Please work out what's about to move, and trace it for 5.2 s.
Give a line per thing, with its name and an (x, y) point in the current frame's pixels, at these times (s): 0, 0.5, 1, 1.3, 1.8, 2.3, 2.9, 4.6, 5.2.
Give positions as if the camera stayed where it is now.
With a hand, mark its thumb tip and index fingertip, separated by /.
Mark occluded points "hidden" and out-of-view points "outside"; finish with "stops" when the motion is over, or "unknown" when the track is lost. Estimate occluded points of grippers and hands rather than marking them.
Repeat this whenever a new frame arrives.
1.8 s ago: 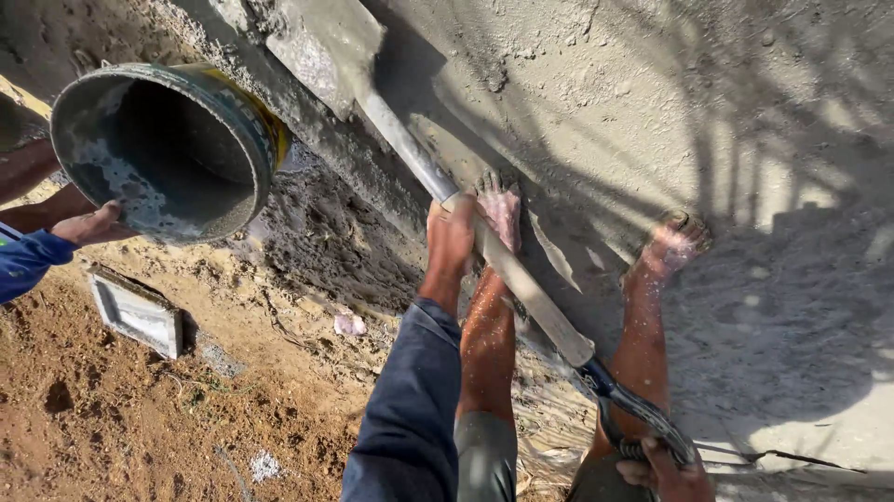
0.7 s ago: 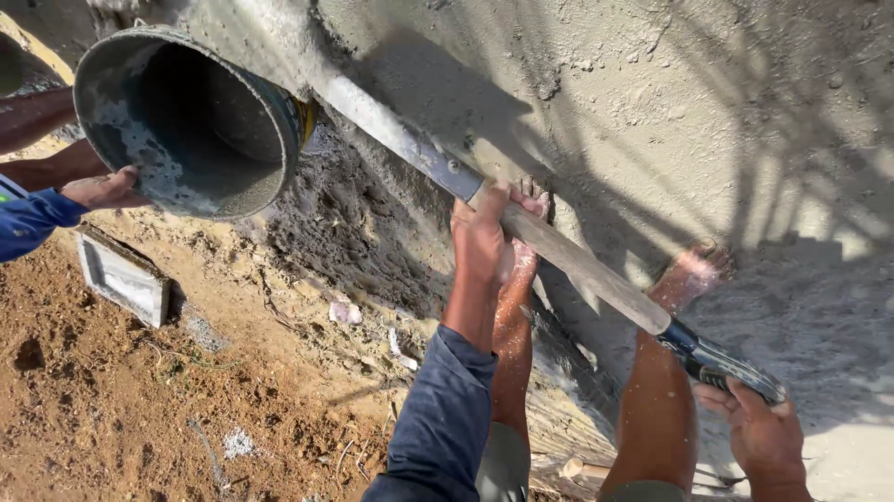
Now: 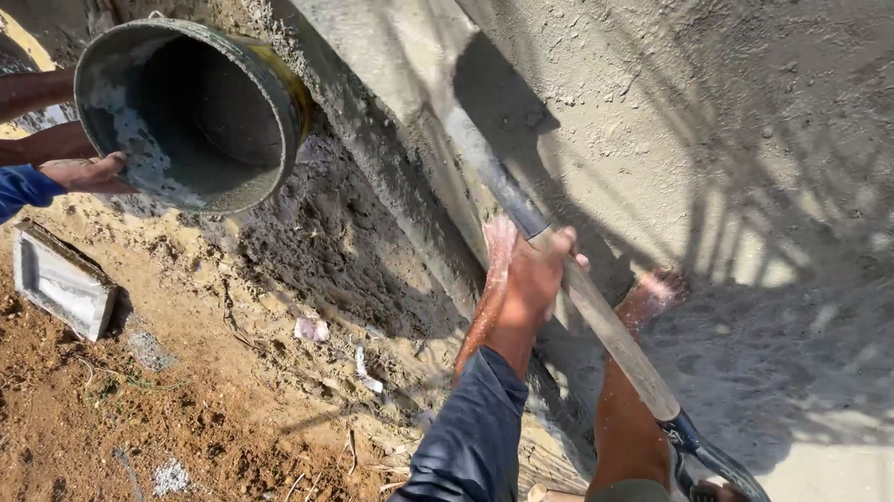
shovel with wooden shaft and black D-handle: (538, 240) (503, 140) (468, 118) (460, 214) (477, 258) (498, 197) (437, 149) hidden outside
left hand: (562, 234)/(559, 236) (537, 134)/(529, 138) (494, 118)/(489, 124) (470, 209)/(469, 202) (470, 252)/(477, 251) (515, 193)/(513, 192) (458, 148)/(454, 151) (613, 341)/(625, 354) unknown
right hand: (743, 471)/(739, 456) (637, 454)/(632, 446) (631, 334)/(625, 332) (688, 386)/(682, 376) (775, 450)/(771, 435) (688, 464)/(687, 457) (579, 369)/(579, 366) unknown

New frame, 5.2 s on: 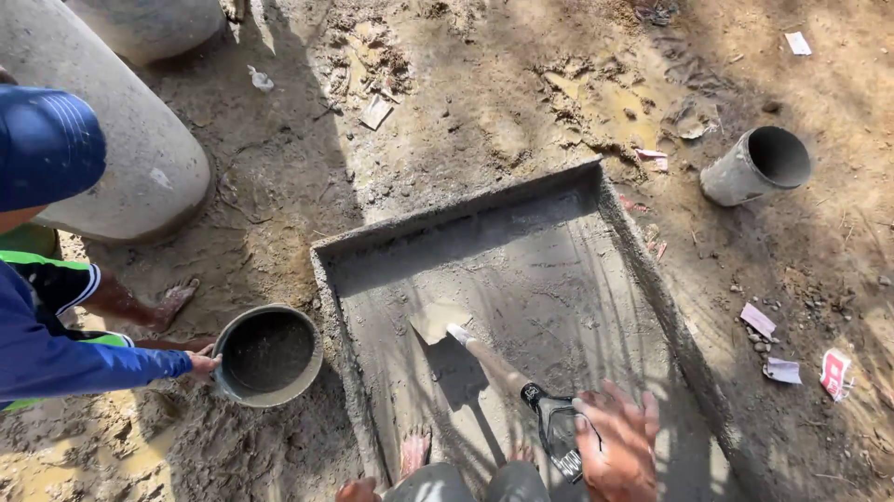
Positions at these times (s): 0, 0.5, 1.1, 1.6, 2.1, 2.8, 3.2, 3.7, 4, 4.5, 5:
shovel with wooden shaft and black D-handle: (486, 357) (499, 434) (452, 476) (425, 460) (431, 457) (433, 452) (436, 458) (436, 466) (437, 467) (448, 475) (460, 480)
right hand: (582, 418)/(585, 397) (558, 495)/(551, 473) (479, 476)/(474, 446) (486, 446)/(480, 418) (485, 438)/(482, 412) (488, 422)/(485, 397) (489, 423)/(485, 400) (487, 432)/(483, 406) (488, 433)/(484, 408) (493, 441)/(491, 416) (497, 452)/(495, 424)

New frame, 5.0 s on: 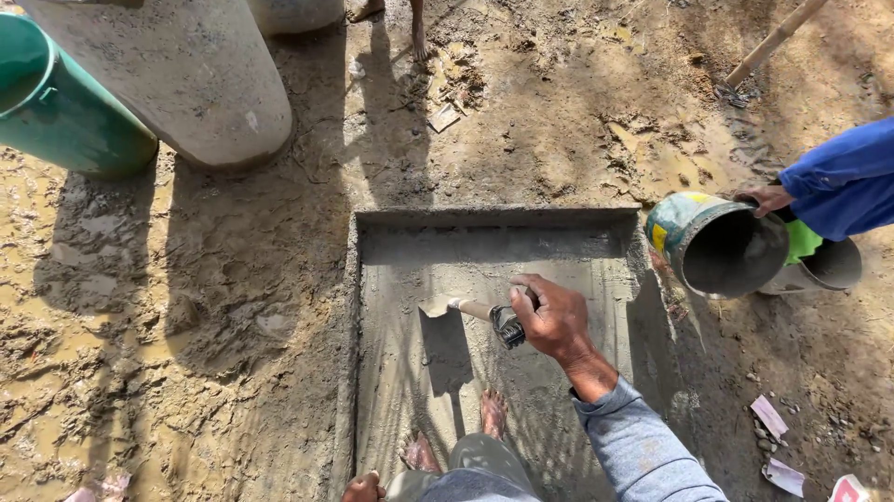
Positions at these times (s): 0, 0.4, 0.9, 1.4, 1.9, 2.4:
shovel with wooden shaft and black D-handle: (475, 310) (467, 305) (469, 306) (466, 304) (453, 317) (469, 369)
left hand: (376, 465)/(383, 479) (375, 469)/(381, 477) (377, 471)/(384, 474) (379, 470)/(384, 472) (419, 436)/(409, 430) (477, 400)/(480, 382)
right hand: (512, 290)/(514, 277) (515, 287)/(515, 276) (518, 285)/(518, 274) (520, 282)/(519, 273) (492, 330)/(491, 321) (475, 418)/(480, 409)

